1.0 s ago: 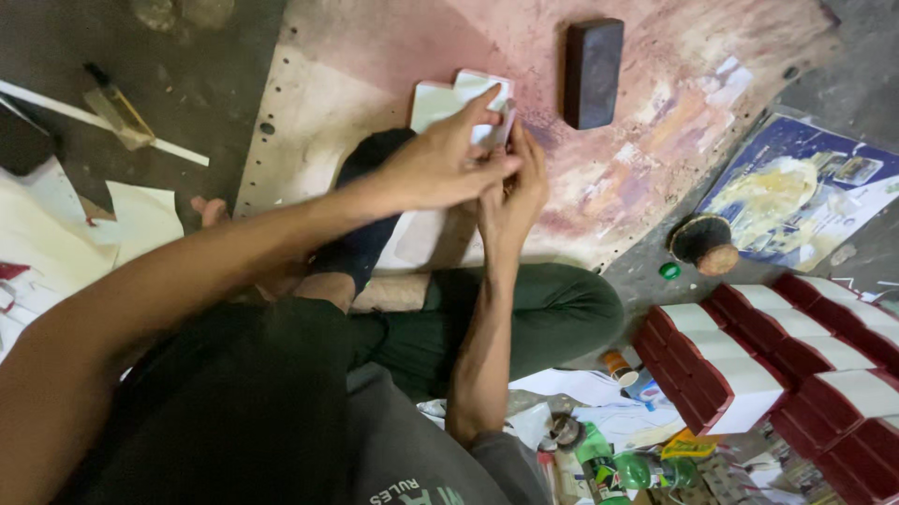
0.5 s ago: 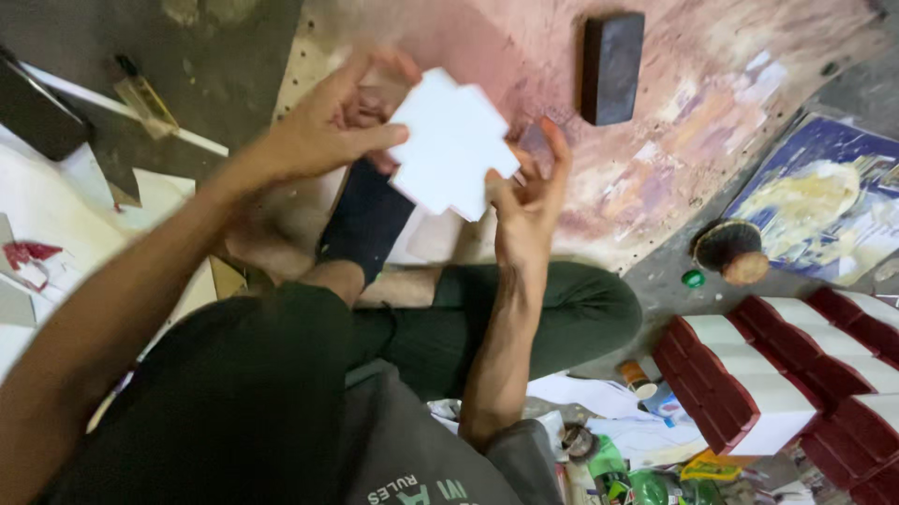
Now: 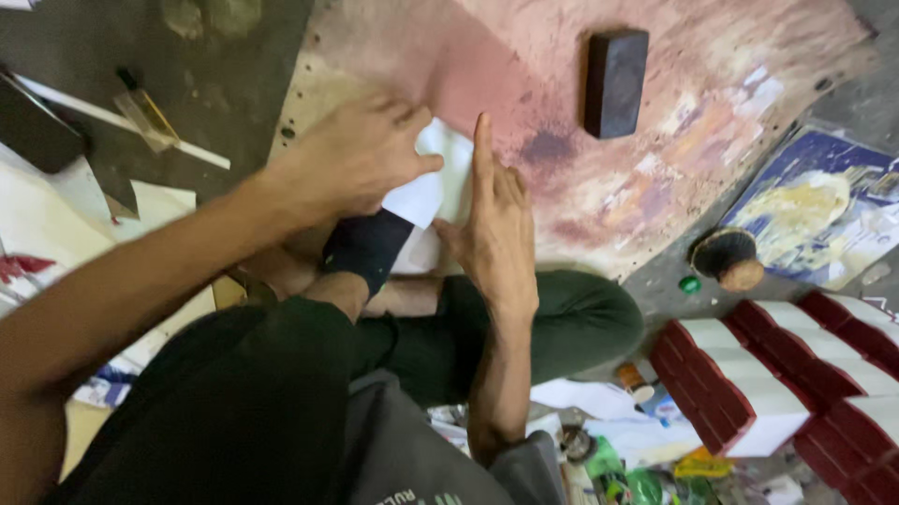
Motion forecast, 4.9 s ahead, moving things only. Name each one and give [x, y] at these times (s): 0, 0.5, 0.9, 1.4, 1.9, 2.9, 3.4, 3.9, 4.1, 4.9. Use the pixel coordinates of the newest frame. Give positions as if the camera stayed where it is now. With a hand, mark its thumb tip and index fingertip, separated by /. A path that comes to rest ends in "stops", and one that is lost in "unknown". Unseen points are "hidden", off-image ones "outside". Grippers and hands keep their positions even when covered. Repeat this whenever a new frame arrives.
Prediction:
red and white notched card blanks: [433, 174] [470, 157] [482, 138] [452, 125] [465, 131] [482, 131] [489, 133] [496, 134] [481, 132] [476, 131]
left hand: [384, 179]/[419, 163] [408, 180]/[447, 150] [441, 175]/[469, 130] [444, 144]/[432, 122] [461, 154]/[449, 138] [490, 144]/[476, 118] unknown
right hand: [443, 229]/[486, 136] [508, 175]/[508, 176] [510, 168]/[517, 160] [441, 166]/[452, 150] [460, 170]/[480, 137] [606, 84]/[638, 59] [630, 99]/[656, 88] [535, 144]/[535, 140] [489, 156]/[502, 167] [590, 116]/[630, 116]

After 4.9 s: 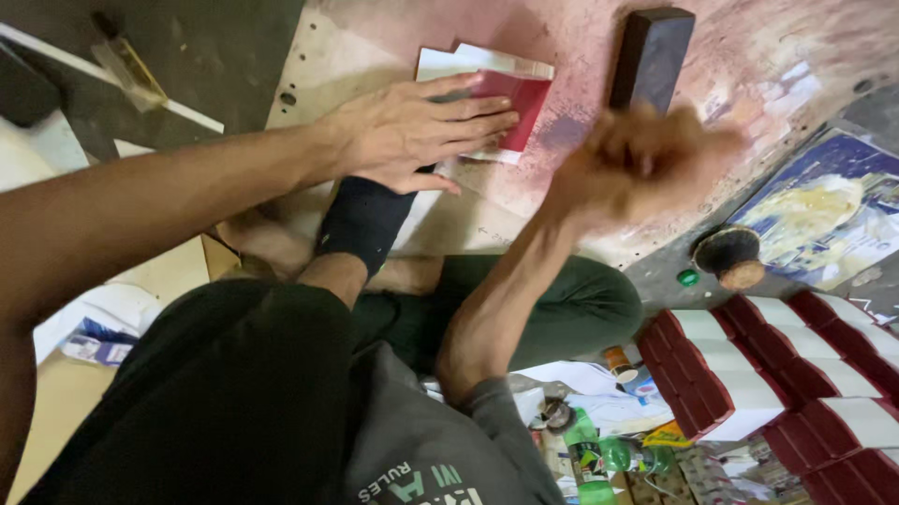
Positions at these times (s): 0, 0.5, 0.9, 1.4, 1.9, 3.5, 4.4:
red and white notched card blanks: [489, 102] [499, 102] [491, 94] [481, 85] [488, 94] outside outside
black rectangular block: [652, 63] [669, 47] [583, 120] [544, 98] [572, 116] outside outside
left hand: [459, 191]/[515, 118] [461, 189]/[501, 122] [464, 195]/[496, 122] [465, 186]/[487, 124] [458, 177]/[479, 109] [461, 171]/[473, 151] [273, 88]/[257, 43]
right hand: [616, 102]/[657, 104] [625, 50]/[698, 37] [568, 109]/[628, 92] [546, 98]/[596, 78] [563, 105]/[618, 84] outside [664, 263]/[709, 254]

